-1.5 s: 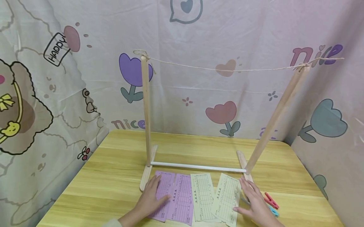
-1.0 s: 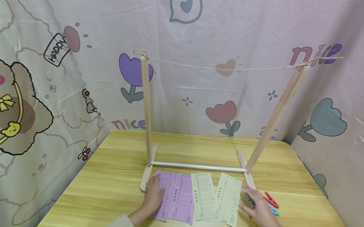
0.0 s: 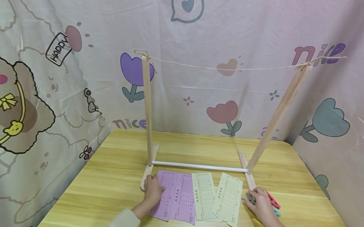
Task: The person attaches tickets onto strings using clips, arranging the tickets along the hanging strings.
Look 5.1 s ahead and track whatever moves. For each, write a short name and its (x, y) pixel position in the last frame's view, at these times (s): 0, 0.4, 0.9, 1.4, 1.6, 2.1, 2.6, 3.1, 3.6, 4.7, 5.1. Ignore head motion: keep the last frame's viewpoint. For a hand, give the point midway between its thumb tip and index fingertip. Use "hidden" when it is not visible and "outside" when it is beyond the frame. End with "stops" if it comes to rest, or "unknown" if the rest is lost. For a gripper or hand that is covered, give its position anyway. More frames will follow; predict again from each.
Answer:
purple paper ticket: (164, 195) (164, 195) (165, 195) (164, 196) (164, 195) (164, 196) (163, 194) (162, 187) (162, 178) (165, 157) (163, 147)
gray clothespin: (251, 199) (250, 199) (249, 198) (248, 193) (246, 190) (241, 185) (236, 178) (232, 171) (227, 163) (217, 140) (211, 128)
left hand: (157, 184) (158, 187) (157, 187) (158, 185) (157, 183) (155, 182) (152, 181) (151, 174) (150, 165) (152, 143) (149, 134)
right hand: (243, 199) (242, 200) (242, 200) (240, 195) (239, 191) (237, 185) (234, 178) (230, 171) (226, 163) (215, 138) (209, 126)

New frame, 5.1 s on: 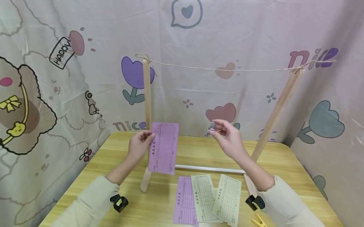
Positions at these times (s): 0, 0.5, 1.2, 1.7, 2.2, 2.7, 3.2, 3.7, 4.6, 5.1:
purple paper ticket: (163, 148) (162, 134) (164, 114) (164, 104) (164, 101) (165, 102) (167, 102) (166, 101) (164, 100) (166, 95)
gray clothespin: (210, 129) (207, 112) (199, 81) (186, 61) (175, 57) (174, 58) (172, 62) (170, 67) (167, 69) (167, 67)
left hand: (150, 135) (147, 119) (148, 100) (147, 89) (147, 87) (148, 87) (150, 87) (149, 87) (149, 85) (145, 86)
right hand: (208, 127) (206, 109) (198, 77) (184, 56) (173, 54) (172, 55) (170, 57) (168, 59) (163, 61) (164, 59)

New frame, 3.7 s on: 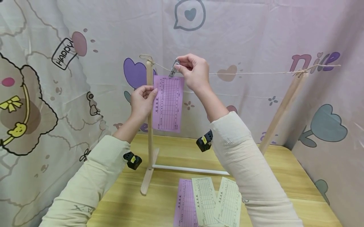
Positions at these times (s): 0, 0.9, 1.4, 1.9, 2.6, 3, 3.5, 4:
purple paper ticket: (168, 103) (167, 102) (169, 97) stops
left hand: (152, 89) (152, 86) (147, 88) (146, 92) (155, 104) (159, 113) (159, 124) (161, 133)
right hand: (172, 62) (167, 64) (167, 61) (177, 59) (196, 80) (199, 99) (202, 121) (210, 134)

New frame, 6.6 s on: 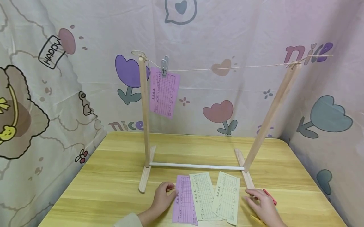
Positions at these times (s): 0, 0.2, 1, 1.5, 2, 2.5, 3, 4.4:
purple paper ticket: (184, 200) (184, 200) (182, 200) (175, 199) (175, 200) (174, 201) (174, 202) (172, 200)
yellow clothespin: (258, 220) (258, 220) (256, 215) (257, 212) (257, 213) (254, 209) (250, 210) (240, 196)
left hand: (172, 192) (174, 193) (172, 192) (166, 191) (166, 192) (165, 192) (165, 193) (162, 190)
right hand: (243, 197) (244, 201) (247, 212) (247, 216) (249, 218) (247, 212) (242, 205) (240, 194)

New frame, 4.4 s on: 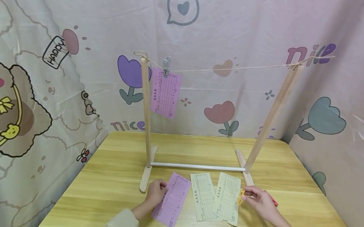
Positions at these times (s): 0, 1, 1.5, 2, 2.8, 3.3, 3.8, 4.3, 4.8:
purple paper ticket: (172, 199) (176, 187) (178, 179) (179, 170) (182, 152) (186, 141) (189, 130) (191, 122) (192, 112)
yellow clothespin: (241, 197) (235, 181) (233, 171) (229, 162) (227, 145) (224, 134) (222, 121) (220, 102) (215, 80)
left hand: (163, 190) (165, 179) (166, 172) (167, 164) (169, 147) (172, 136) (174, 125) (176, 115) (177, 106)
right hand: (240, 195) (236, 179) (233, 170) (229, 161) (229, 145) (226, 133) (225, 119) (223, 99) (217, 76)

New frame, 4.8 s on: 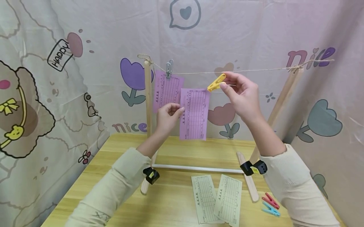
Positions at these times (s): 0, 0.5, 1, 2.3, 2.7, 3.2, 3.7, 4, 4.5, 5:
purple paper ticket: (194, 114) (195, 110) (197, 107) (198, 107) (198, 106) (198, 106) (199, 103) (199, 99) (201, 101) (201, 101)
yellow clothespin: (217, 83) (210, 73) (206, 66) (204, 73) (203, 77) stops
left hand: (179, 108) (179, 104) (181, 101) (182, 101) (183, 100) (183, 99) (180, 99) (178, 101) (179, 106) (180, 114)
right hand: (219, 78) (212, 68) (206, 61) (203, 66) (201, 69) (201, 70) (200, 70) (200, 69) (208, 65) (214, 76)

